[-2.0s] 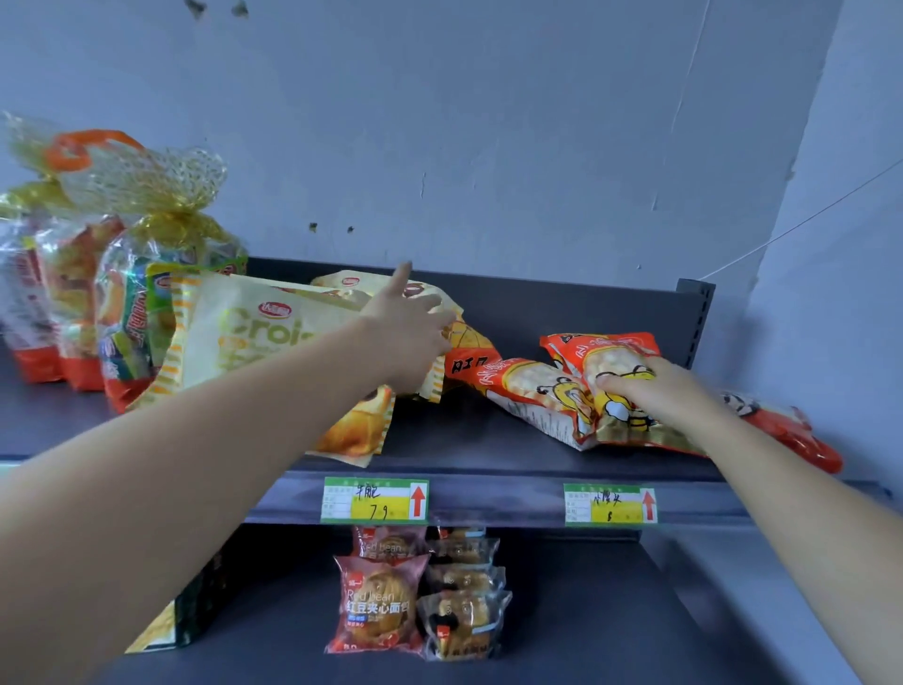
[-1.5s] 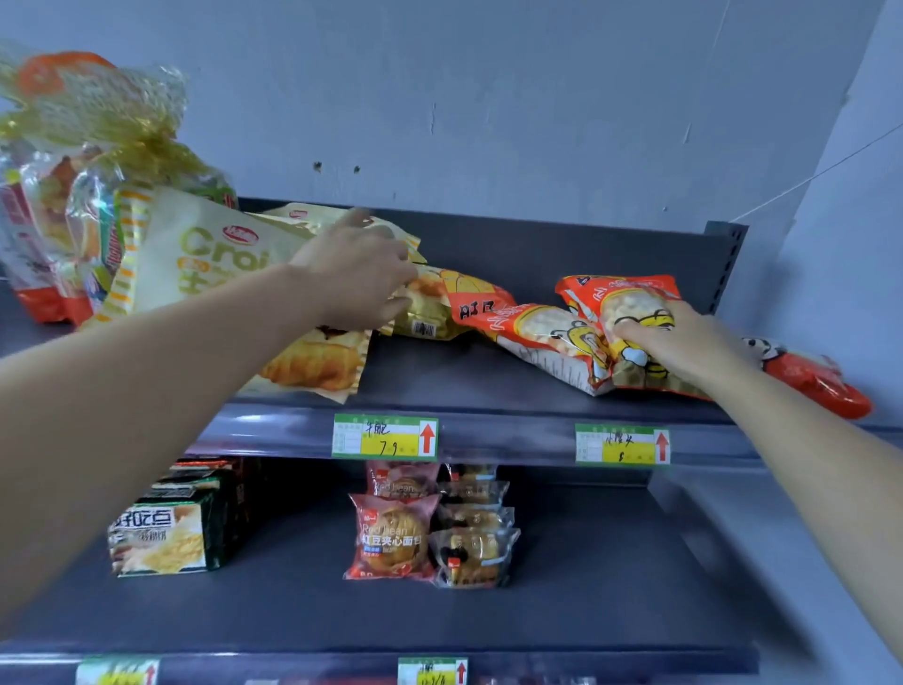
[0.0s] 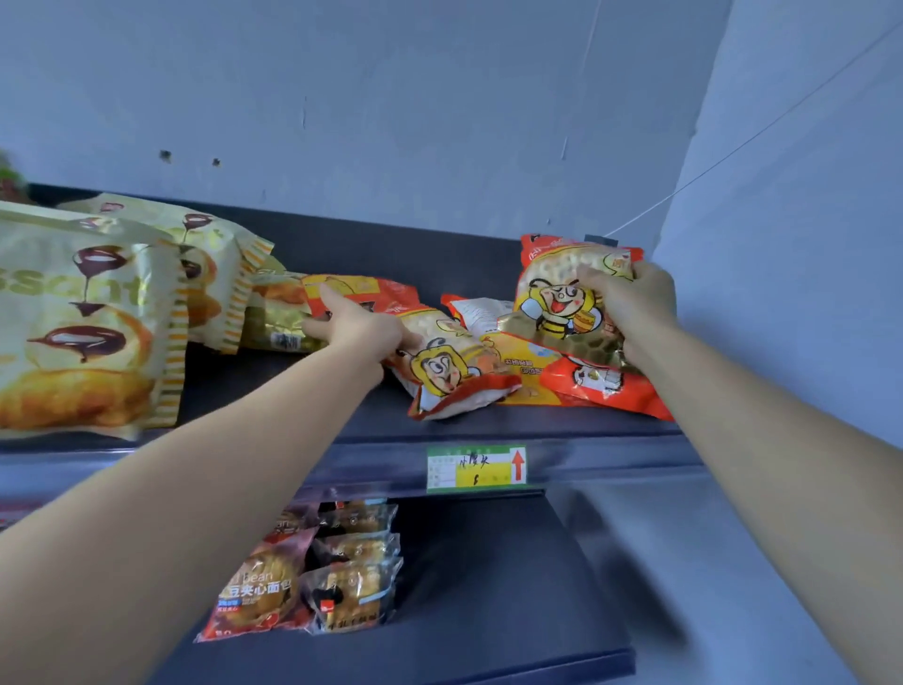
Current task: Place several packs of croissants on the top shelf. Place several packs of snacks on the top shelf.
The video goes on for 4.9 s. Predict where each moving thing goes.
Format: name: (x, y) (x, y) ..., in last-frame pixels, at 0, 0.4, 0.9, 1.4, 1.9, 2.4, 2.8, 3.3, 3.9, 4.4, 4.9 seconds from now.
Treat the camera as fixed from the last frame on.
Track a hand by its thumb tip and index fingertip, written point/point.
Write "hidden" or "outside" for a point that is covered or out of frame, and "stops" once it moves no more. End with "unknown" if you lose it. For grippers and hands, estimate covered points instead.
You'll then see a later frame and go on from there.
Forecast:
red snack bag with bee cartoon: (576, 299) (586, 281) (460, 282) (426, 289) (400, 280) (385, 288) (366, 300) (348, 289) (404, 286) (440, 286) (461, 281)
red snack bag with bee cartoon: (416, 346) (432, 263) (377, 268) (360, 298) (350, 141) (392, 146) (355, 147) (353, 126) (412, 133) (452, 148) (468, 165)
red snack bag with cow cartoon: (505, 353) (505, 353) (505, 353) (505, 353) (506, 348) (497, 353) (483, 357) (487, 270) (514, 253) (524, 210) (533, 211)
left hand: (429, 336)/(325, 291) (421, 265)/(354, 178) (437, 231)/(415, 248) (416, 237)/(399, 248) (392, 235)/(372, 236) (374, 240)/(333, 203) (349, 240)/(327, 211) (329, 228)/(313, 201) (387, 228)/(374, 205) (428, 236)/(412, 214) (453, 232)/(432, 214)
right hand: (571, 265)/(592, 269) (600, 261)/(612, 255) (478, 276)/(493, 257) (468, 257)/(484, 256) (500, 395)/(487, 320) (500, 346)/(516, 323) (496, 338)/(481, 318) (517, 261)/(520, 249) (476, 273)/(529, 272) (468, 301)/(469, 277) (504, 251)/(500, 265)

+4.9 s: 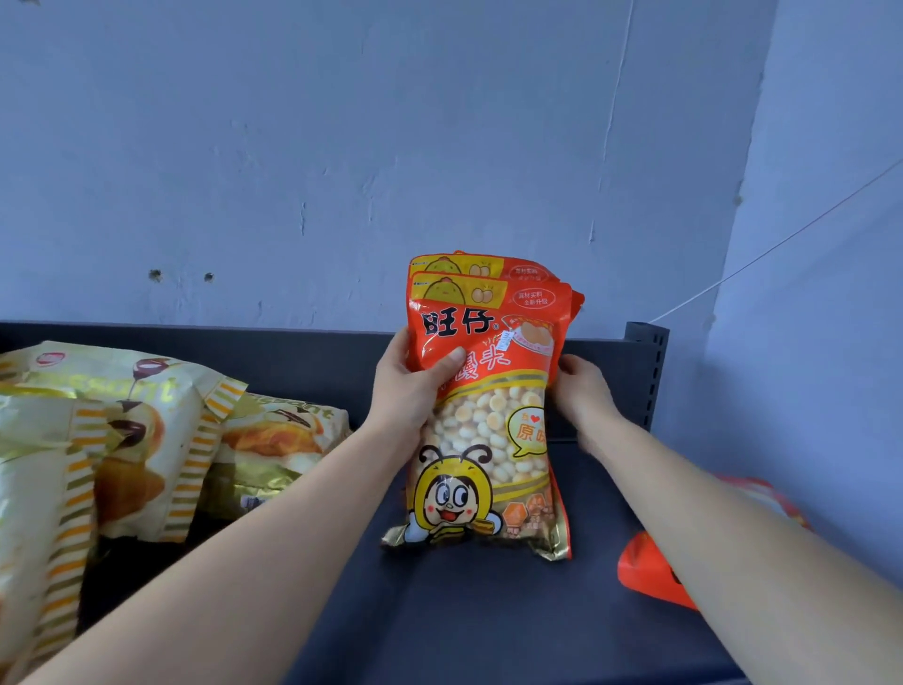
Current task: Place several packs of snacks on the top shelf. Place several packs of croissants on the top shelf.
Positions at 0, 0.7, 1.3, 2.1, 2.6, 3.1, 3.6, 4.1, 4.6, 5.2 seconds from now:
red snack bag with bee cartoon: (483, 410) (493, 396) (496, 383) (493, 380) (495, 379) (439, 366) stops
red snack bag with bee cartoon: (483, 268) (492, 253) (494, 247) (482, 252) hidden hidden hidden hidden hidden hidden
red snack bag with cow cartoon: (567, 318) (572, 357) hidden hidden hidden hidden hidden hidden hidden hidden
red snack bag with cow cartoon: (677, 558) (677, 558) (677, 558) (748, 565) (711, 445) (549, 355) (496, 425) (491, 410) (491, 425) (479, 397)
pale yellow croissant pack: (35, 530) (35, 530) (35, 530) (35, 530) (35, 530) (35, 530) (35, 530) (35, 530) (35, 530) outside
pale yellow croissant pack: outside outside outside outside outside outside outside outside outside (31, 417)
left hand: (468, 349)/(443, 325) (474, 470)/(457, 357) (473, 500)/(457, 368) (485, 485)/(422, 373) (485, 470)/(440, 393) (392, 353)/(406, 391) (475, 515)/(447, 441) (474, 504)/(449, 439) (430, 469)/(379, 379) outside/(26, 363)
right hand: (533, 357)/(529, 371) (499, 411)/(527, 327) (510, 470)/(515, 381) (678, 495)/(723, 529) (753, 397)/(746, 387) (614, 302)/(637, 269) (541, 424)/(559, 378) (522, 444)/(528, 403) (513, 324)/(565, 266) (130, 374)/(157, 345)

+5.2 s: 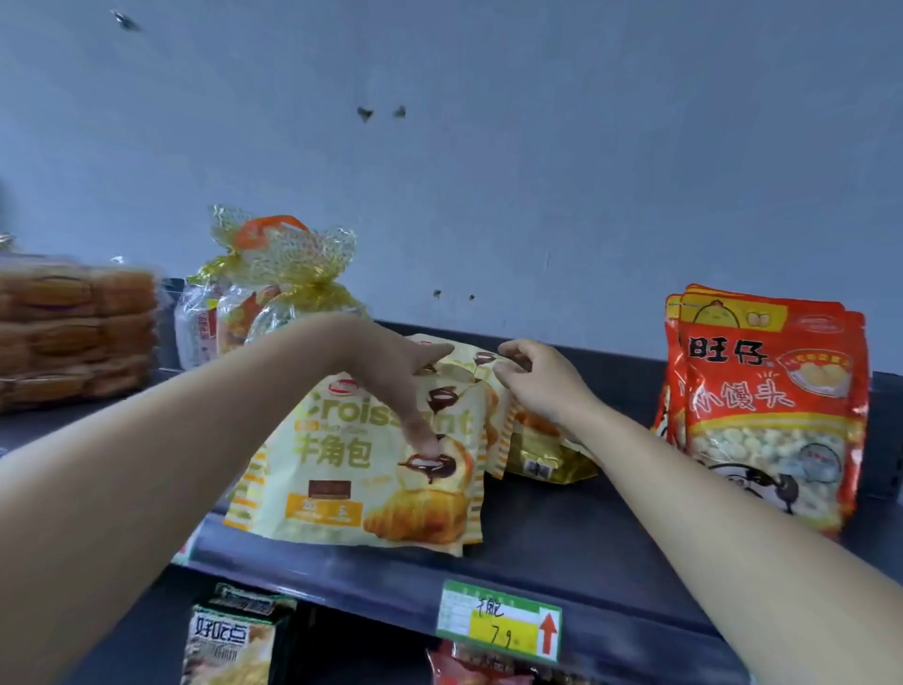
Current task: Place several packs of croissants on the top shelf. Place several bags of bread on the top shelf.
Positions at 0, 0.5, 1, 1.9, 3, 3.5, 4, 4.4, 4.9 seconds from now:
pale yellow croissant pack: (364, 455) (424, 477) (425, 486) (422, 500) (497, 474) (528, 476) (515, 464) (515, 457) (511, 484)
pale yellow croissant pack: (459, 379) (463, 385) (479, 381) (501, 389) (511, 381) (542, 385) (524, 377) (522, 371) (471, 370)
pale yellow croissant pack: (483, 395) (492, 375) (528, 380) (526, 382) (514, 366) (534, 370) (521, 364) (521, 361) (471, 359)
pale yellow croissant pack: (547, 445) (547, 445) (547, 445) (521, 367) (511, 352) (523, 354) (518, 352) (518, 353) (474, 352)
green-label bread bag with gold bow: (303, 318) (303, 318) (303, 318) (303, 318) (303, 318) (303, 318) (303, 318) (303, 318) (314, 370)
left hand: (438, 448)/(452, 347) (448, 448)/(471, 375) (447, 460)/(479, 355) (442, 475)/(498, 375) (464, 465)/(479, 357) (498, 461)/(504, 358) (494, 450)/(461, 333) (483, 473)/(468, 358) (377, 356)/(351, 291)
right hand: (494, 361)/(496, 344) (495, 382)/(496, 376) (553, 333)/(541, 351) (538, 361)/(542, 356) (540, 372)/(549, 374) (537, 347)/(553, 362) (577, 460)/(524, 359) (568, 458)/(532, 364) (439, 384)/(437, 320)

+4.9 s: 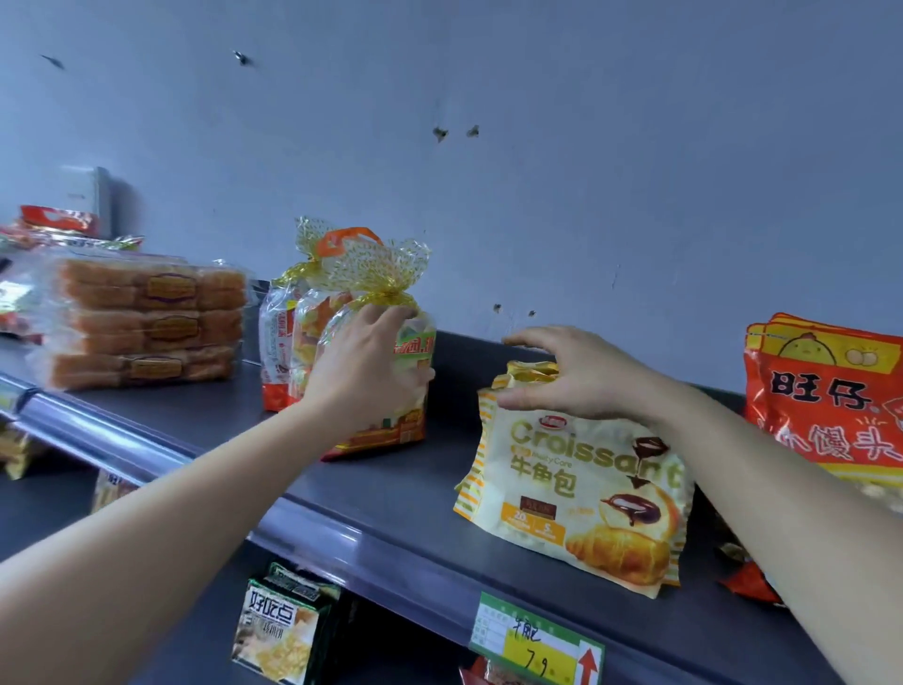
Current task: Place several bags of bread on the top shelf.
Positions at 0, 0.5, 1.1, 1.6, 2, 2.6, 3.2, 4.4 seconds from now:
green-label bread bag with gold bow: (374, 370) (334, 369) (291, 371) (237, 374) (232, 368) (254, 369) (291, 365) (283, 371)
clear bread bag with orange handle: (313, 339) (313, 339) (356, 247) (370, 337) (378, 322) (378, 322) (393, 335) (299, 319)
white and red bread bag with gold bow: (279, 339) (279, 339) (279, 339) (323, 345) (356, 349) (404, 356) (414, 355) hidden
left hand: (434, 362)/(414, 298) (318, 346)/(303, 286) (308, 349)/(321, 285) (235, 348)/(282, 275) (229, 351)/(269, 276) (263, 348)/(286, 279) (302, 349)/(313, 277) (270, 361)/(270, 305)
right hand: (491, 395)/(495, 331) (356, 347)/(386, 297) (370, 272)/(372, 301) (373, 279)/(366, 298) (342, 292)/(314, 319) (402, 319)/(408, 313) (414, 315)/(416, 313) (363, 207)/(365, 215)

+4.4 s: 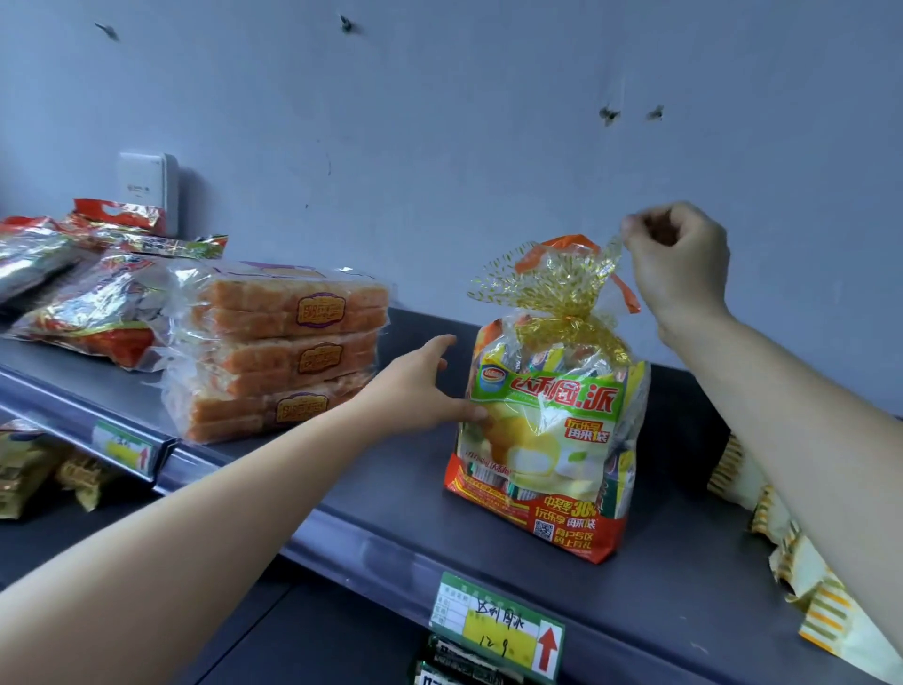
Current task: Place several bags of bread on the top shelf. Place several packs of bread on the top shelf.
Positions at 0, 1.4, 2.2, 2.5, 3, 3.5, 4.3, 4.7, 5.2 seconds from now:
green-label bread bag with gold bow: (547, 441) (391, 419) stops
stack of clear pastry packs with purple labels: (279, 350) (314, 357) (340, 335) (338, 363) (322, 389) (318, 395) (339, 396) (344, 386) (343, 385)
left hand: (489, 414)/(456, 334) (202, 299)/(209, 322) (217, 309)/(230, 286) (209, 333)/(216, 308) (168, 265)/(175, 237) (224, 383)/(279, 303) (249, 382)/(289, 303) (265, 376)/(299, 297) (241, 366)/(261, 293)
right hand: (629, 215)/(627, 225) (367, 280)/(393, 296) (374, 324)/(369, 324) (338, 337)/(340, 343) (316, 299)/(355, 320) (359, 305)/(366, 327) (381, 320)/(370, 319) (350, 285)/(372, 315) (310, 373)/(333, 320)

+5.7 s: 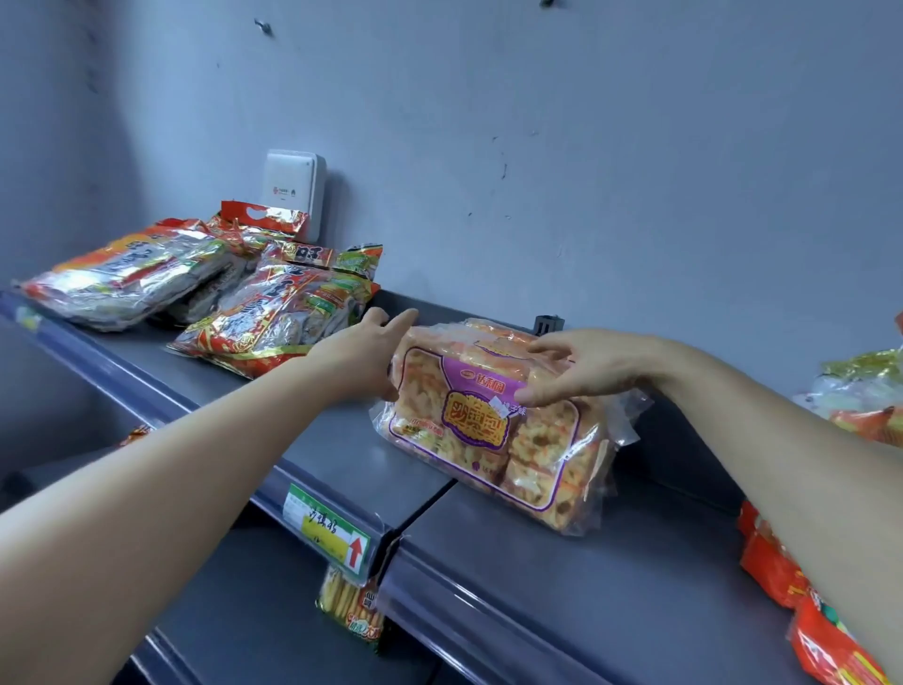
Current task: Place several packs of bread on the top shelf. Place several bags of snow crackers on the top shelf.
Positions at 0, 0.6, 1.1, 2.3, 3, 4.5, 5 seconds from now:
stack of clear pastry packs with purple labels: (497, 424) (550, 403) (550, 403) (550, 403) hidden hidden hidden
large orange and clear snow cracker bag: (130, 275) (130, 275) (130, 275) (130, 275) outside outside outside
left hand: (401, 395)/(416, 307) (242, 340)/(225, 289) (234, 332)/(211, 276) (236, 334)/(220, 259) (170, 239)/(167, 214) (149, 250)/(141, 244) (147, 248)/(148, 244)
right hand: (509, 400)/(518, 345) (293, 322)/(326, 324) (289, 318)/(314, 292) (292, 219)/(311, 255) (206, 202)/(237, 189) (275, 230)/(307, 215) (289, 224)/(308, 210)

